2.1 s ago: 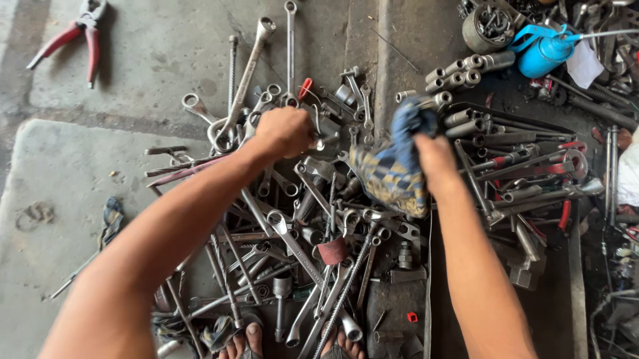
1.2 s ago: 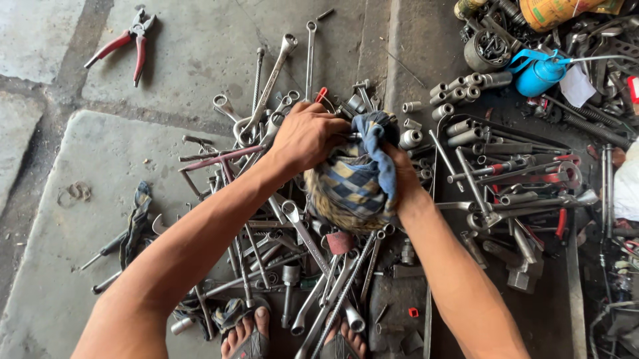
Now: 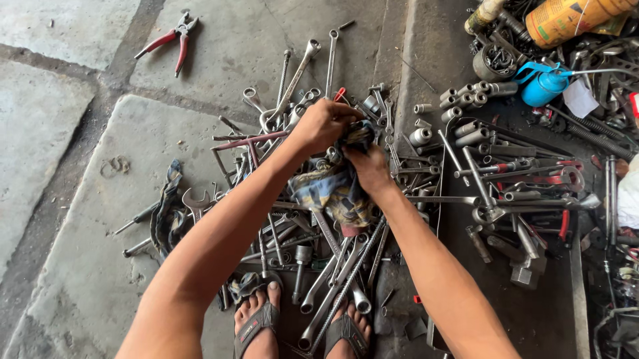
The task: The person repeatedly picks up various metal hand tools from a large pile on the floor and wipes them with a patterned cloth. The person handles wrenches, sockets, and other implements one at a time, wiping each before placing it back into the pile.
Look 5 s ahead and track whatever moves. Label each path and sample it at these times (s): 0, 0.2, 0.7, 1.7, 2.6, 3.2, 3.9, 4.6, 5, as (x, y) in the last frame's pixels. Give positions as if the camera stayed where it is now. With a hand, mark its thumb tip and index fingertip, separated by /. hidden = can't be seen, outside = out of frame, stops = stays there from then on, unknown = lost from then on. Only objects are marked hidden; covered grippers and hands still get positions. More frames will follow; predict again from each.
blue and yellow patterned cloth: (334, 184) (338, 192) (341, 201) (334, 194) (333, 203) (340, 196) (339, 192) (360, 198) (377, 188)
small steel socket tool: (333, 153) hidden hidden hidden hidden (352, 168) (330, 149) (356, 153) (376, 156)
left hand: (352, 121)/(361, 115) (357, 136)/(365, 123) (339, 133)/(342, 127) (343, 126)/(348, 112) (337, 135)/(352, 123) (346, 131)/(353, 118) (320, 126)/(325, 125) (366, 184)/(366, 183) (363, 165)/(370, 168)
right hand: (347, 148)/(344, 145) (356, 149)/(347, 146) (343, 155)/(351, 167) (352, 145)/(340, 152) (345, 164)/(338, 168) (360, 143)/(341, 149) (351, 158)/(346, 165) (375, 138)/(368, 148) (398, 144)/(395, 143)

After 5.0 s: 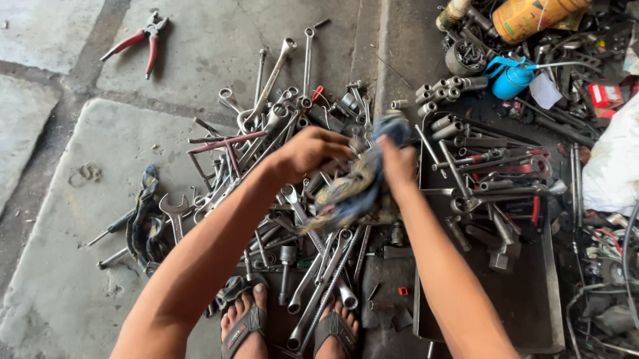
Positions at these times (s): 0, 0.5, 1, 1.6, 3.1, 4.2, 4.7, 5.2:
blue and yellow patterned cloth: (359, 179) (357, 199) (502, 158) (438, 158) (411, 163) (404, 168) (401, 179) (363, 151)
long steel T-handle socket wrench: (243, 174) hidden hidden hidden hidden hidden (261, 150) (262, 149)
dark deep socket: (333, 121) (333, 121) (333, 121) (344, 113) hidden hidden (306, 143) (306, 143)
left hand: (345, 156)/(351, 159) (311, 135)/(311, 141) (305, 137)/(301, 138) (336, 119)/(338, 113) (339, 123)/(336, 124) (321, 136)/(323, 128) (281, 140)/(281, 140) (291, 132)/(292, 129)
right hand: (377, 135)/(375, 134) (371, 161)/(374, 164) (545, 144)/(523, 129) (480, 125)/(467, 125) (439, 137)/(433, 132) (435, 142)/(420, 139) (430, 147)/(413, 145) (384, 128)/(373, 131)

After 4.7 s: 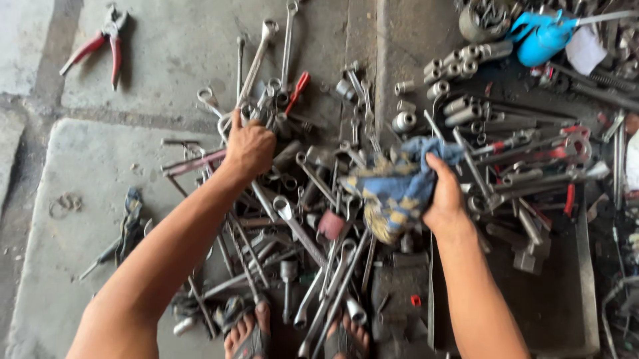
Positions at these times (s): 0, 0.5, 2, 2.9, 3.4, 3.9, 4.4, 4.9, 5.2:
blue and yellow patterned cloth: (397, 189) (355, 153) (358, 181) (320, 175) (308, 237) (298, 238) (300, 266) (327, 172) (365, 161)
red-handled screwdriver: (298, 92) (298, 92) (324, 185) (305, 106) (253, 111) (290, 142) (239, 131) (356, 208) (365, 208)
long steel T-handle socket wrench: (240, 165) (239, 165) (222, 200) stops
left hand: (263, 148)/(263, 148) (273, 136)/(275, 133) (324, 176)/(330, 162) (325, 132)/(328, 126) (272, 121)/(275, 125) (304, 157)/(300, 160) (259, 147)/(259, 146) (350, 218)/(352, 205) (346, 224)/(355, 216)
right hand: (429, 152)/(411, 148) (377, 126)/(366, 128) (372, 167)/(365, 163) (328, 168)/(335, 145) (315, 218)/(308, 216) (308, 204)/(306, 202) (299, 239)/(295, 230) (377, 159)/(368, 171) (426, 147)/(401, 142)

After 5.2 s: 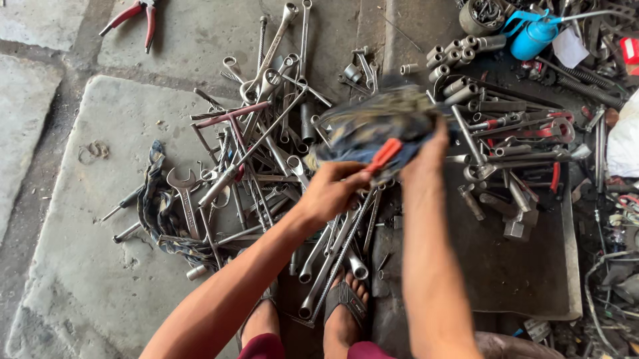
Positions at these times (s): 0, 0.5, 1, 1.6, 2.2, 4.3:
blue and yellow patterned cloth: (379, 128) (350, 172) (359, 157) (315, 191) (319, 218) (337, 113)
red-handled screwdriver: (381, 159) hidden hidden (311, 138) (326, 134) (531, 142)
left hand: (364, 171)/(371, 169) (358, 179)/(367, 179) (332, 156)/(338, 153) (311, 131)/(315, 135) (326, 145)/(327, 142) (336, 108)/(331, 88)
right hand: (436, 112)/(413, 110) (404, 130)/(384, 136) (378, 150)/(372, 143) (314, 197)/(322, 183) (337, 191)/(340, 184) unknown

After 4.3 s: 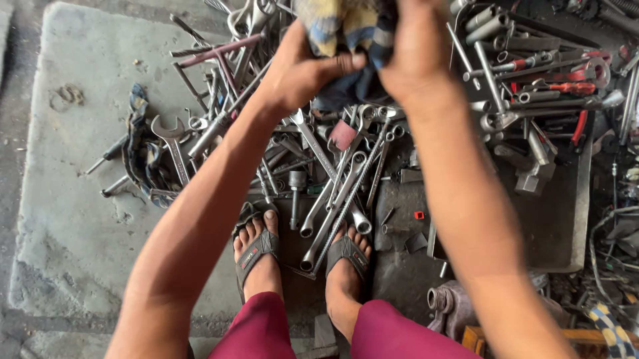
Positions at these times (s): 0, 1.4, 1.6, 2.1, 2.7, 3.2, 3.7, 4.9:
blue and yellow patterned cloth: (344, 45) (327, 27) (328, 27) (317, 99) (333, 76) (342, 99) (351, 69) (269, 26)
green-handled screwdriver: hidden hidden hidden (330, 82) (367, 72) hidden hidden (471, 135)
left hand: (344, 39)/(338, 10) (337, 58)/(323, 31) (335, 59)/(328, 38) (328, 82)/(327, 92) (332, 75)/(333, 74) (349, 110)/(352, 97) (334, 90)/(334, 58) (275, 23)/(274, 27)

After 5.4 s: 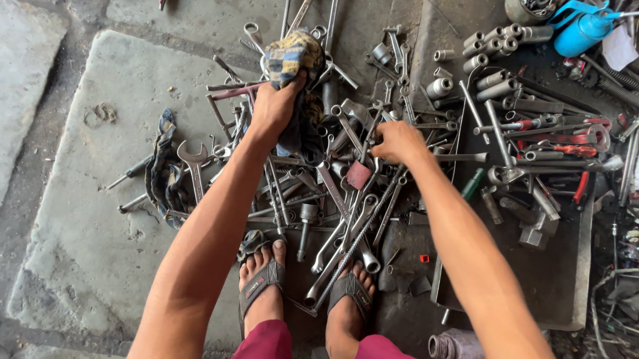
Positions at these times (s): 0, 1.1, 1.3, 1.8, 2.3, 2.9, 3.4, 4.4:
blue and yellow patterned cloth: (297, 75) (300, 99) (317, 128) (313, 98) (326, 82) (330, 116) (351, 112) (314, 103)
short steel T-handle socket wrench: (377, 128) (361, 129) (359, 120) (345, 142) (351, 151) (379, 116) (397, 155) (417, 151)
left hand: (302, 74)/(301, 79) (294, 88)/(307, 91) (317, 112)/(333, 124) (330, 97)/(325, 109) (338, 97)/(335, 98) (340, 122)/(344, 119) (349, 135)/(348, 122) (321, 89)/(329, 100)
right hand: (378, 151)/(377, 139) (384, 130)/(368, 133) (352, 133)/(345, 132) (337, 155)/(336, 147) (364, 165)/(354, 155) (381, 148)/(384, 133) (381, 157)/(360, 161) (408, 132)/(386, 150)

